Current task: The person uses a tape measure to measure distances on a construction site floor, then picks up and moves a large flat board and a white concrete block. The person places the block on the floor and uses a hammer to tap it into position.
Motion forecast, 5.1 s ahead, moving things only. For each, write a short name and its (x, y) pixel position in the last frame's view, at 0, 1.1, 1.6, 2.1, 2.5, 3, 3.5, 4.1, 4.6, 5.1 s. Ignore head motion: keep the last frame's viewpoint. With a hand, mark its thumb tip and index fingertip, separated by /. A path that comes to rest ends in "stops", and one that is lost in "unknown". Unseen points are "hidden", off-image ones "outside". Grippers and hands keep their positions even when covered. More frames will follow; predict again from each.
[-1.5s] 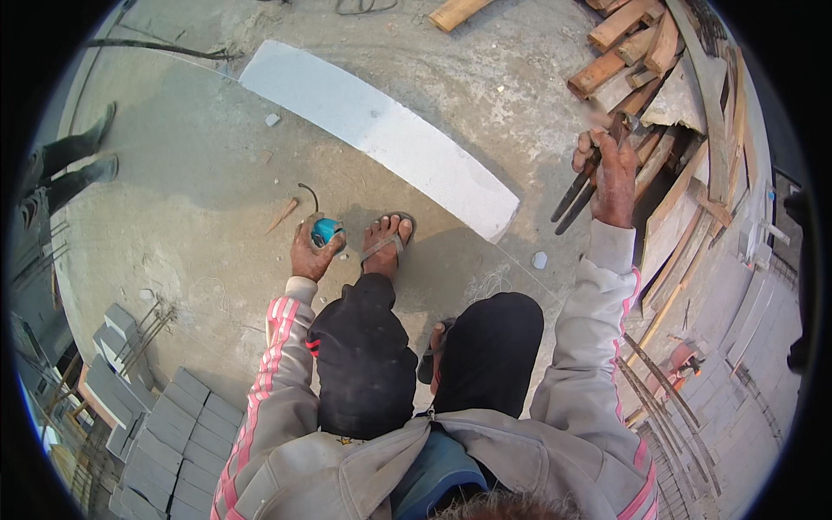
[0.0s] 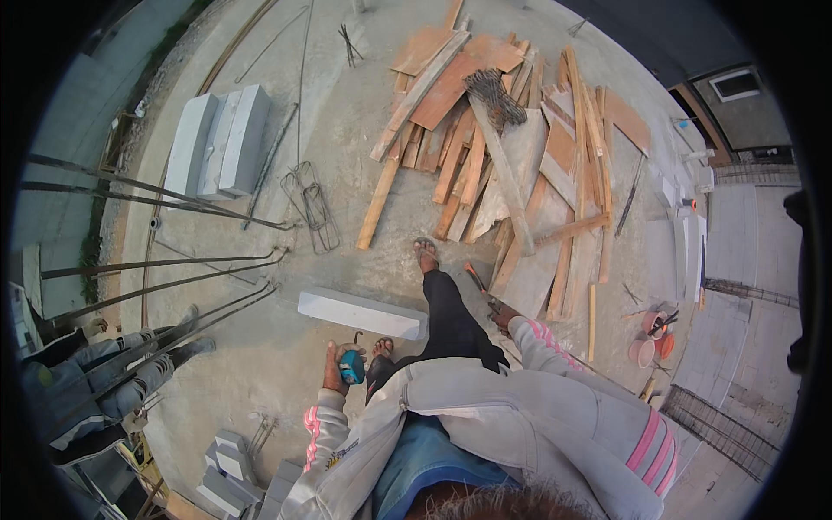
blue tape measure: (351, 368) (358, 124) (308, 61) (302, 75) (298, 72) (304, 66) (300, 64) stops
rusty metal pincers: (481, 286) (395, 100) (321, 16) (324, 73) (322, 75) (329, 66) (320, 67) (320, 66) (312, 72) (312, 76)
cement-stained grey plank: (420, 94) (420, 94) (420, 94) (420, 94) (444, 76) hidden hidden hidden hidden hidden
reddish-brown plywood board: (449, 88) (449, 88) (449, 88) (449, 88) (449, 88) (449, 88) (439, 93) (572, 92) (536, 76) (536, 76)
pair of short wooden planks: hidden hidden hidden hidden hidden hidden hidden (451, 48) (451, 48) (460, 73)
left hand: (330, 343)/(356, 350) (367, 108)/(379, 125) (338, 50)/(342, 66) (324, 77)/(324, 89) (317, 77)/(312, 86) (324, 69)/(319, 79) (317, 70)/(313, 78) (314, 70)/(310, 78) (306, 74)/(307, 78) (306, 73)/(307, 77)
right hand: (490, 318)/(493, 319) (384, 100)/(391, 109) (310, 14)/(316, 26) (414, 95)/(439, 104) (415, 91)/(436, 95) (541, 96)/(556, 96) (433, 113)/(445, 127) (584, 93)/(600, 101) (434, 88)/(465, 92) (438, 97)/(466, 96)

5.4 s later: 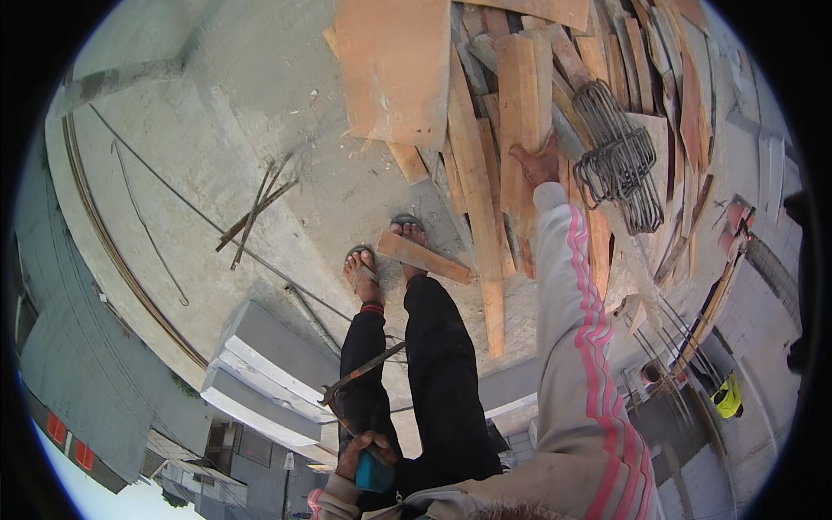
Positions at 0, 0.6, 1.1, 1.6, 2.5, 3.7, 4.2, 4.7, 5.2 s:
blue tape measure: (374, 472) (376, 463) (384, 470) (380, 466) (375, 462) (363, 468) (359, 466) (360, 468) (360, 458)
rusty metal pincers: (339, 387) (342, 385) (342, 389) (340, 384) (333, 383) (332, 385) (328, 379) (326, 377) (333, 376)
light orange plywood board: (394, 70) (394, 70) (397, 67) (376, 63) hidden hidden hidden hidden hidden
pair of short wooden planks: (524, 110) (719, 151) (703, 130) (703, 130) hidden hidden hidden hidden hidden
long pale wooden plank: (476, 195) (476, 195) (476, 195) (455, 172) (696, 179) (677, 228) stops
bunch of wide wooden planks: hidden hidden hidden hidden (444, 125) (444, 125) (397, 178) (420, 177) (481, 219)
left hand: (365, 436)/(381, 444) (370, 427)/(386, 437) (373, 436)/(390, 444) (365, 431)/(381, 440) (364, 424)/(381, 433) (349, 438)/(361, 446) (345, 439)/(360, 447) (345, 439)/(360, 447) (345, 422)/(358, 431)
right hand: (510, 146)/(544, 126) (734, 197)/(765, 193) (424, 119)/(481, 93) (425, 152)/(462, 112) unknown

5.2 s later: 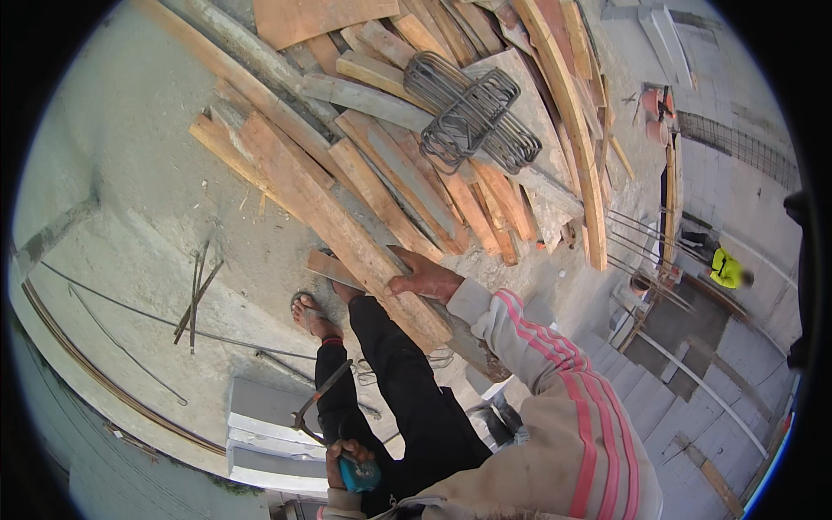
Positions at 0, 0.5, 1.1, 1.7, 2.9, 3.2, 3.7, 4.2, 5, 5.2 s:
blue tape measure: (359, 473) (360, 463) (379, 474) (369, 477) (336, 452) (315, 443) (283, 426) (301, 411) (309, 408) (298, 409)
rusty metal pincers: (307, 411) (300, 404) (315, 415) (316, 417) (259, 361) (259, 349) (233, 340) (238, 324) (246, 322) (244, 316)
bunch of wide wooden planks: (345, 234) (604, 120) (519, 59) (519, 59) hidden hidden hidden hidden hidden hidden
short thick wooden beam: (234, 159) (234, 159) (255, 186) (307, 237) (516, 57) stops
pair of long wooden planks: (247, 91) (247, 91) (247, 91) (247, 91) (247, 91) (238, 117) (263, 134) (453, 45) (519, 12) (519, 12)
left hand: (333, 447)/(348, 451) (338, 434)/(352, 440) (356, 452)/(370, 456) (350, 456)/(361, 460) (319, 420)/(338, 431) (312, 402)/(325, 415) (271, 393)/(290, 406) (287, 371)/(297, 382) (294, 367)/(304, 378) (286, 371)/(297, 384)
right hand: (392, 295)/(388, 252) (644, 228)/(659, 176) (298, 217)/(306, 182) (367, 282)/(365, 249) (349, 160)/(375, 104) (288, 165)/(307, 114) (281, 170)/(293, 119) (502, 135)/(510, 62) (486, 167)/(490, 143) (383, 239)/(391, 207)

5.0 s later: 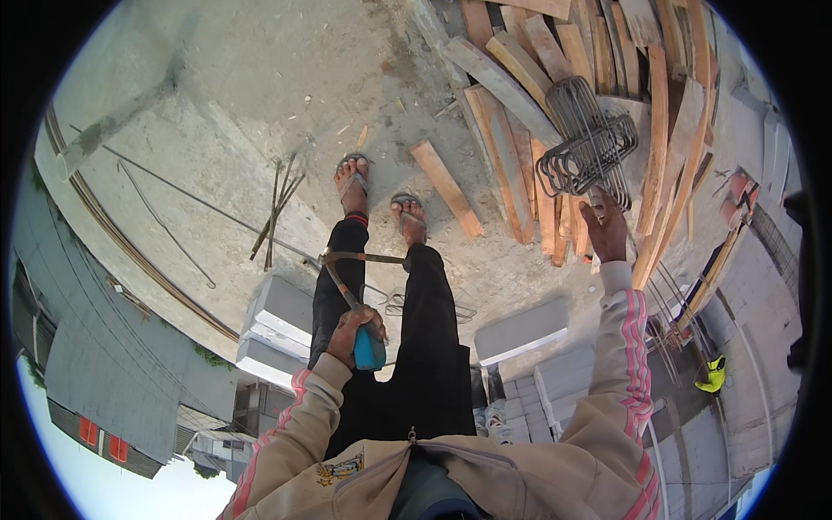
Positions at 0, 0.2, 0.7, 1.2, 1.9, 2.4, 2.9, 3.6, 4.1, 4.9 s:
blue tape measure: (369, 348) (364, 350) (359, 352) (328, 370) (385, 477) (489, 380) (513, 362) (533, 471) (523, 426) (426, 431)
rusty metal pincers: (333, 259) (333, 254) (332, 260) (315, 275) (484, 374) (610, 396) (561, 373) (583, 438) (564, 426) (428, 439)
short orange wooden plank: (447, 190) (447, 190) (454, 159) (717, 261) hidden hidden hidden hidden hidden hidden
left hand: (367, 312)/(371, 322) (363, 315)/(367, 327) (362, 319)/(366, 329) (348, 328)/(350, 335) (459, 447)/(435, 440) (604, 303)/(566, 334) (586, 329)/(523, 265) (580, 487)/(570, 418) (462, 366)/(427, 305) (512, 386)/(510, 347)
right hand: (583, 207)/(595, 186) (467, 211)/(484, 185) (458, 193)/(480, 163) (647, 224)/(671, 204) (464, 378)/(459, 334) (584, 456)/(595, 367) (512, 436)/(546, 342) (532, 506)/(536, 423) (555, 451)/(538, 403) (438, 437)/(427, 424)

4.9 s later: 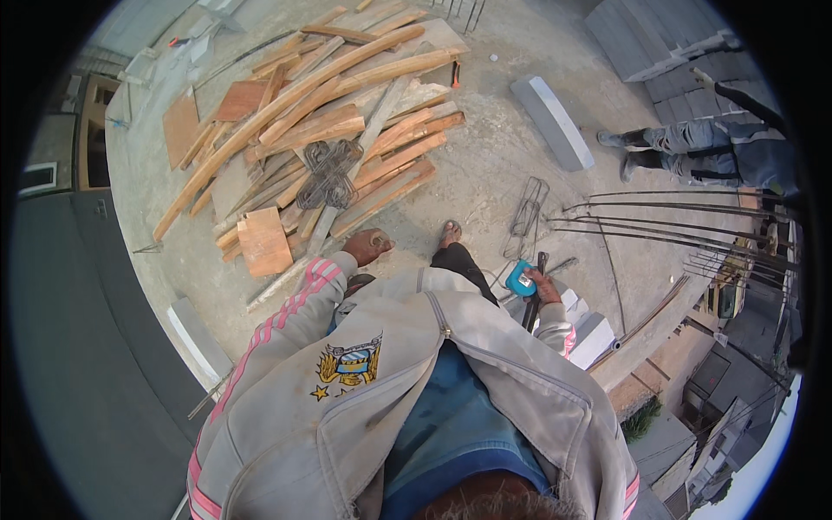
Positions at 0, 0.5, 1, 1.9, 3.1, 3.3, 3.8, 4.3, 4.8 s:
blue tape measure: (521, 278) (552, 239) (570, 198) (573, 189) (565, 167) (564, 158) (557, 150) (556, 148) (552, 144)
rusty metal pincers: (538, 276) (570, 235) (587, 193) (584, 191) (577, 170) (576, 162) (572, 155) stops
white concrete block: (553, 122) (553, 122) (553, 122) (553, 122) (544, 108) (543, 103) (537, 96) stops
left hand: (395, 249)/(387, 245) (480, 169)/(468, 167) (536, 103)/(525, 103) (526, 71)/(511, 78) (519, 68)/(507, 75) (516, 64)/(503, 71) (509, 59)/(497, 65) (509, 56)/(494, 62) (508, 53)/(493, 59)
right hand: (526, 269)/(525, 274) (564, 231)/(552, 231) (583, 185)/(574, 190) (582, 176)/(576, 192) (574, 159)/(570, 171) (572, 152)/(567, 162) (567, 146)/(563, 154) stops

